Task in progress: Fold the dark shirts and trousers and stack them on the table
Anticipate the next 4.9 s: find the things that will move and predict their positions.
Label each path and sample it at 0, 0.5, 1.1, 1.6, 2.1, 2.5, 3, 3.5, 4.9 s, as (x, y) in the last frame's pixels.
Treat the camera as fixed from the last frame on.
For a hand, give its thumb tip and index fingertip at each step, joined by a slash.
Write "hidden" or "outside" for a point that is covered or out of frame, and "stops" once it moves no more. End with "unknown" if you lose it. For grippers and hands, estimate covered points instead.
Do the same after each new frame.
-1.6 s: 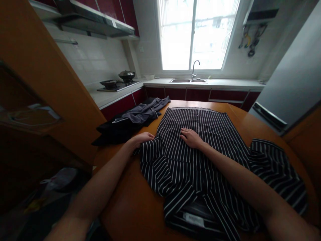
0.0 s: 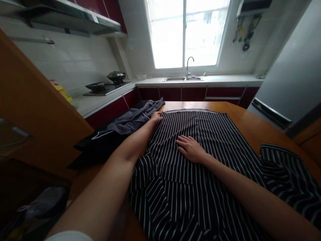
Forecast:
black shirt with white stripes: (193, 167) (195, 166) (196, 165) (196, 165) (196, 165) (196, 165) (196, 165) (196, 165) (200, 169)
left hand: (166, 119)/(163, 115) (172, 118)/(172, 114) (180, 134)/(180, 127) (190, 129)/(190, 123) (179, 114)/(177, 111) (188, 129)/(189, 122) (192, 168)/(192, 152) (166, 183)/(163, 164) (80, 150)/(74, 151)
right hand: (178, 148)/(175, 141) (178, 147)/(175, 141) (186, 142)/(183, 136) (197, 128)/(198, 124) (210, 117)/(215, 114) (211, 116)/(212, 112) (192, 146)/(190, 138) (195, 160)/(196, 149) (197, 160)/(197, 151)

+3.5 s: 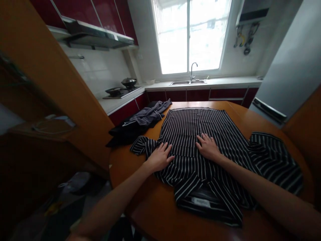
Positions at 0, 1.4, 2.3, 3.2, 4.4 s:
left hand: (174, 157)/(172, 145) (118, 130)/(114, 130) (178, 112)/(178, 110) (155, 174)/(158, 173) (152, 160)/(161, 145)
right hand: (197, 143)/(198, 136) (198, 144)/(198, 138) (196, 141)/(193, 138) (182, 145)/(178, 145) (184, 111)/(184, 109)

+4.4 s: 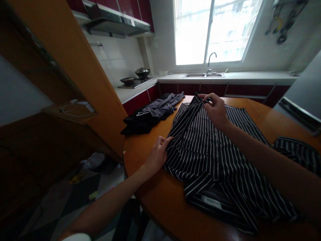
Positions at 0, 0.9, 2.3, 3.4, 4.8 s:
left hand: (163, 151)/(173, 139) (182, 128)/(178, 132) (177, 125)/(175, 130) (193, 144)/(195, 135) unknown
right hand: (203, 105)/(203, 103) (215, 137)/(215, 132) (216, 135)/(217, 133) (205, 143)/(204, 135) (202, 136)/(204, 131)

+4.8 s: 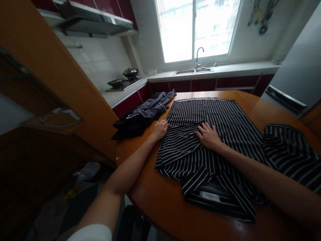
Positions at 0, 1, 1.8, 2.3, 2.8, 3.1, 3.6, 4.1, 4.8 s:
right hand: (196, 132)/(198, 127) (196, 134)/(195, 129) (196, 134)/(195, 128) (196, 133)/(196, 127) (206, 125)/(208, 121) (206, 125)/(208, 123) (207, 125)/(205, 123) (197, 131)/(198, 125) (194, 132)/(194, 124)

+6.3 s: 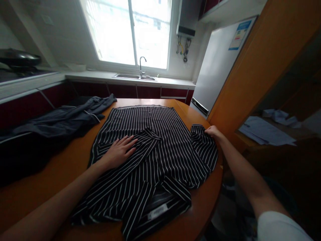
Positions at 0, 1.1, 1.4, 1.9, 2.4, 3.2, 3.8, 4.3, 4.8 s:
right hand: (203, 132)/(205, 132) (189, 116)/(191, 114) (170, 118)/(169, 117) (181, 123)/(181, 123) (181, 124)/(182, 126) (179, 128)/(178, 129) (178, 134)/(181, 134) (179, 128)/(177, 126) (172, 139)/(170, 131)

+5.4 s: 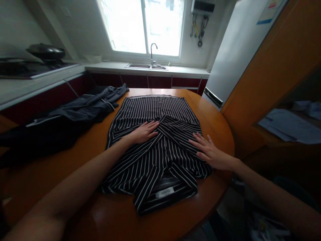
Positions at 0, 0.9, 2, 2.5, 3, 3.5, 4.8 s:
left hand: (157, 133)/(160, 124) (157, 134)/(161, 122) (130, 209)/(152, 192) (139, 170)/(143, 169) (138, 158)/(143, 148) (150, 186)/(157, 163) (143, 160)/(143, 154)
right hand: (195, 152)/(188, 140) (176, 126)/(174, 118) (195, 190)/(182, 189) (189, 163)/(183, 158) (187, 157)/(181, 151) (175, 177)/(169, 158) (183, 156)/(184, 155)

